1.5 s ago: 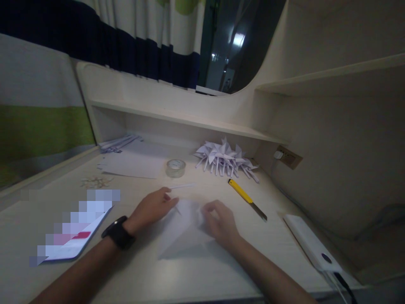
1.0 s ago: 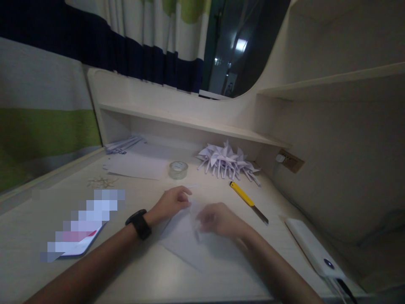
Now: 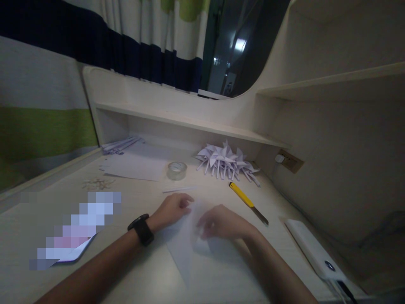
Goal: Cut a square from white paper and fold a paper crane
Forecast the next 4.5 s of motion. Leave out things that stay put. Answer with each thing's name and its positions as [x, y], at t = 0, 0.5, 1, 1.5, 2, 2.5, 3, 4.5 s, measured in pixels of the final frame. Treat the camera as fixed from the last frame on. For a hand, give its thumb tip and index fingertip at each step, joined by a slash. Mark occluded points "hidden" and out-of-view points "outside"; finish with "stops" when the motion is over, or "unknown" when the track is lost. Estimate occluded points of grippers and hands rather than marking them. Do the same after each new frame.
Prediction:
white folded paper: [188, 234] [189, 231] [192, 220] [194, 216] [192, 214] stops
right hand: [203, 239]/[197, 229] [205, 236]/[199, 232] [205, 225]/[201, 219] [198, 216]/[198, 215] [197, 215]/[195, 213] [195, 219]/[194, 213] [197, 217]/[195, 214] [197, 216]/[194, 214]

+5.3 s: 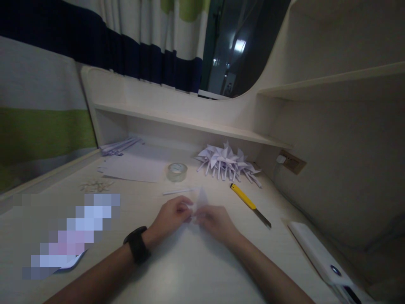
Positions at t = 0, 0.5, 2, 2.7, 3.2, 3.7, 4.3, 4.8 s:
right hand: [197, 220]/[194, 218] [196, 219]/[192, 214] [198, 215]/[196, 215] [195, 218]/[194, 214] [195, 218]/[194, 214] [196, 217]/[194, 216] [198, 215]/[199, 213] [200, 214]/[201, 209]

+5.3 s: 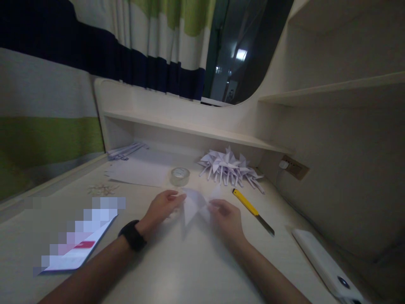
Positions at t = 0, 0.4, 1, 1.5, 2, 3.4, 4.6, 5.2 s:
left hand: [185, 195]/[181, 195] [186, 197]/[182, 192] [187, 201]/[188, 198] [187, 201]/[184, 197] [186, 207]/[188, 209] [184, 198]/[183, 194] [190, 208]/[194, 205] [190, 203]/[190, 200]
right hand: [209, 206]/[209, 204] [206, 210]/[207, 205] [209, 206]/[207, 203] [214, 203]/[213, 200] [209, 207]/[208, 204] [213, 204]/[211, 201] [206, 210]/[203, 208] [204, 213]/[201, 211]

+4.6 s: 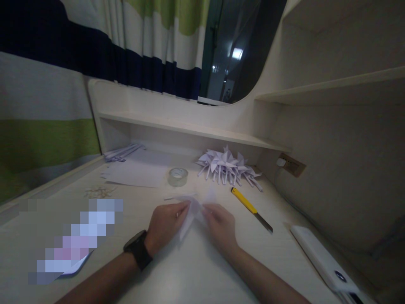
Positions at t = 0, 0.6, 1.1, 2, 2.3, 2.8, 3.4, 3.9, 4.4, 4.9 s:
white folded paper: [195, 210] [194, 208] [195, 211] [202, 202] [203, 199] [205, 200] [204, 200] stops
left hand: [188, 208]/[193, 205] [188, 203]/[188, 200] [192, 200]/[192, 202] [199, 198]/[198, 197] [198, 201]/[197, 196] [201, 201]/[201, 200] [201, 200]/[200, 197] [199, 202]/[200, 197] [198, 202]/[199, 198] [196, 204]/[200, 199]
right hand: [205, 210]/[201, 208] [202, 213]/[200, 210] [203, 212]/[200, 211] [206, 208]/[207, 205] [208, 208]/[208, 205] [209, 206]/[212, 203] [207, 207]/[211, 204] [206, 208]/[211, 204] [206, 208]/[211, 204] [204, 210]/[210, 207]

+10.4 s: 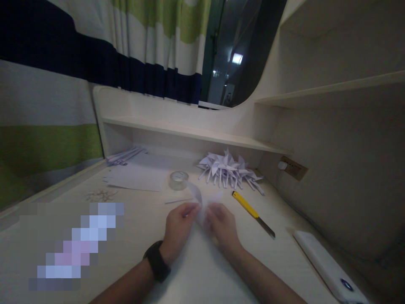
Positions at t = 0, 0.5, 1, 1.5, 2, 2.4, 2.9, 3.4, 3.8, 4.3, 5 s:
white folded paper: [202, 205] [203, 206] [202, 206] [200, 207] [196, 211] [194, 218] [194, 219] [194, 218] [195, 217] [199, 212] [198, 209]
left hand: [199, 207]/[201, 207] [200, 209]/[201, 207] [199, 207]/[201, 205] [190, 203]/[193, 200] [192, 208]/[190, 212] [189, 219]/[188, 226] [189, 217]/[189, 226] [189, 218]/[188, 225] [191, 216]/[189, 223] [195, 217]/[195, 222] [192, 219]/[199, 221]
right hand: [207, 208]/[207, 210] [207, 210]/[207, 211] [207, 210]/[206, 210] [206, 211]/[205, 210] [203, 218]/[199, 219] [200, 223]/[198, 224] [200, 221]/[199, 223] [199, 222]/[199, 221] [199, 223]/[200, 222] [203, 221]/[202, 220] [202, 223]/[203, 221]

